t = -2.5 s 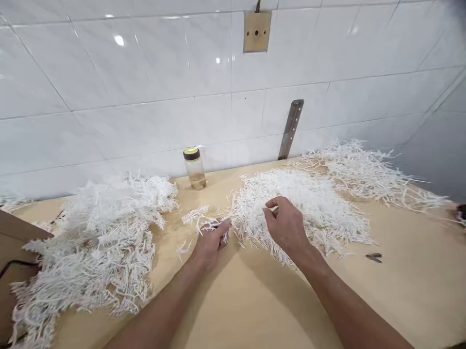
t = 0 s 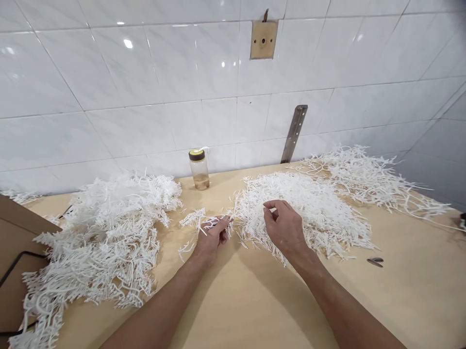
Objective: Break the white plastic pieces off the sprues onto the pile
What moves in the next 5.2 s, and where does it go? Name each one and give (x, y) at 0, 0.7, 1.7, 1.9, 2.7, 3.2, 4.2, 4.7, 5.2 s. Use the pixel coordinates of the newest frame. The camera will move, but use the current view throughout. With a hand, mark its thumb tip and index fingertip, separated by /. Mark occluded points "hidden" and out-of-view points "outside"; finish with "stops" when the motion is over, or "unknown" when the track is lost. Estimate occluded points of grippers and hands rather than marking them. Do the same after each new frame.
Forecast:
white plastic branched sprue: (205, 224) (213, 225) (214, 226) (214, 225) (210, 227) (211, 226) (215, 225) (215, 227) (209, 226)
left hand: (232, 217)/(228, 229) (241, 221)/(235, 233) (240, 223)/(236, 235) (239, 225)/(234, 239) (240, 223)/(230, 237) (239, 222)/(232, 236) (239, 224)/(239, 235) (238, 226)/(239, 232) (238, 221)/(236, 234)
right hand: (267, 209)/(264, 209) (242, 225)/(240, 230) (244, 228)/(244, 233) (244, 228)/(244, 232) (281, 205)/(282, 207) (274, 207)/(271, 205) (246, 228)/(244, 234) (257, 218)/(254, 222) (280, 209)/(275, 204)

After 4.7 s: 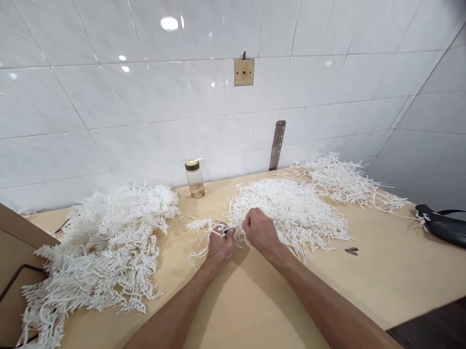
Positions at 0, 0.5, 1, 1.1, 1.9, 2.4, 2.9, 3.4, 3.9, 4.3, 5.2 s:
white plastic branched sprue: (212, 231) (207, 229) (210, 228) (213, 228) (210, 230) (207, 227) (208, 229) (208, 229) (206, 225) (211, 230) (216, 246)
left hand: (233, 228)/(233, 234) (232, 223)/(231, 235) (233, 222)/(230, 235) (233, 223)/(231, 233) (230, 225)/(229, 233) (231, 222)/(226, 240) (231, 223)/(228, 236) (231, 224)/(226, 238) (230, 222)/(227, 232) (236, 226)/(231, 231) (241, 235)/(241, 242)
right hand: (249, 220)/(247, 224) (269, 210)/(264, 207) (234, 227)/(231, 234) (236, 228)/(233, 233) (232, 235)/(234, 238) (253, 214)/(253, 217) (235, 231)/(232, 231) (234, 234)/(233, 239) (239, 227)/(238, 232) (263, 209)/(260, 209) (234, 226)/(232, 230)

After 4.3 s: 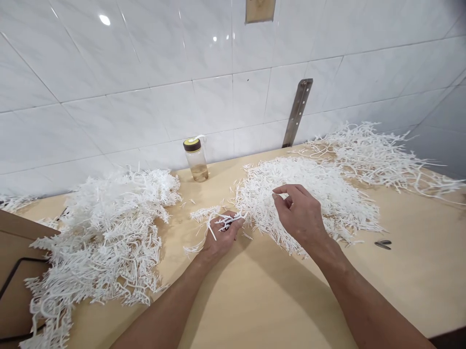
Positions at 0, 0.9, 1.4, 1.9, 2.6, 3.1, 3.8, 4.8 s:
white plastic branched sprue: (216, 221) (222, 241) (223, 243) (232, 238) (244, 232) (231, 224) (227, 231) (225, 236)
left hand: (245, 218)/(239, 221) (251, 228)/(251, 236) unknown
right hand: (278, 196)/(274, 196) (242, 219)/(240, 222) (241, 226)/(240, 230) unknown

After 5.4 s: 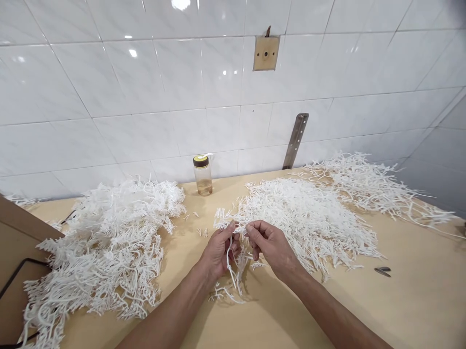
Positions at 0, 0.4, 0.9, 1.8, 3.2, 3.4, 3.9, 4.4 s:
left hand: (235, 220)/(236, 232) (240, 225)/(235, 237) (239, 223)/(232, 240) (244, 227)/(230, 241) (241, 226)/(235, 239) (239, 226)/(235, 239) (245, 230)/(236, 240) (245, 231)/(233, 243)
right hand: (246, 226)/(247, 236) (247, 226)/(249, 237) (247, 227)/(247, 234) (249, 230)/(248, 236) (263, 225)/(257, 221) (251, 230)/(247, 229) (249, 229)/(248, 233) (251, 232)/(251, 236)

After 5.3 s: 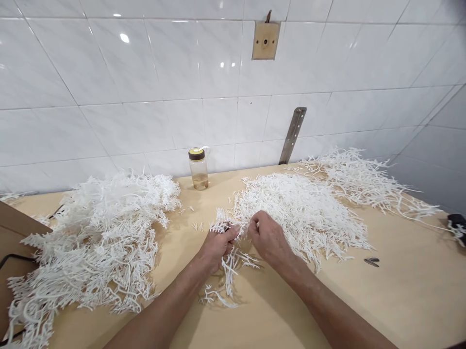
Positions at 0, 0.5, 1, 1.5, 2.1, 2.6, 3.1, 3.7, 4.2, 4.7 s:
right hand: (255, 222)/(255, 226) (261, 218)/(256, 218) (241, 226)/(241, 228) (245, 227)/(242, 230) (246, 229)/(242, 231) (268, 212)/(270, 214) (242, 225)/(242, 229) (245, 229)/(244, 234) (245, 234)/(245, 240) (254, 225)/(257, 223)

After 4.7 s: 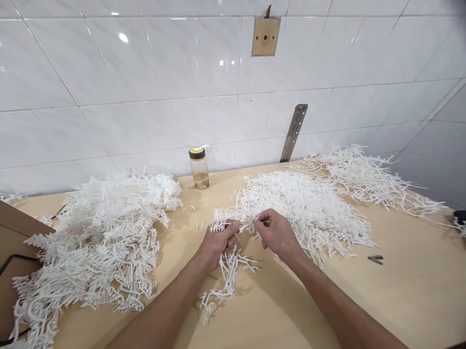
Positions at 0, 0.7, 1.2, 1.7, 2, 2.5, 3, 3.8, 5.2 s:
white plastic branched sprue: (228, 257) (228, 258) (228, 259) (222, 258) (223, 257) (225, 258) (226, 257) (218, 257) (226, 259)
left hand: (243, 220)/(236, 232) (242, 220)/(236, 234) (241, 220)/(234, 235) (239, 218)/(228, 232) (237, 218)/(231, 230) (239, 218)/(235, 228) (239, 218)/(234, 231) (235, 216)/(228, 227) (240, 224)/(237, 236)
right hand: (256, 223)/(258, 222) (242, 227)/(241, 227) (242, 228)/(242, 233) (242, 238)/(241, 241) (255, 222)/(255, 223) (241, 229)/(240, 231) (243, 229)/(238, 232) (232, 247)/(230, 253) (245, 222)/(250, 233)

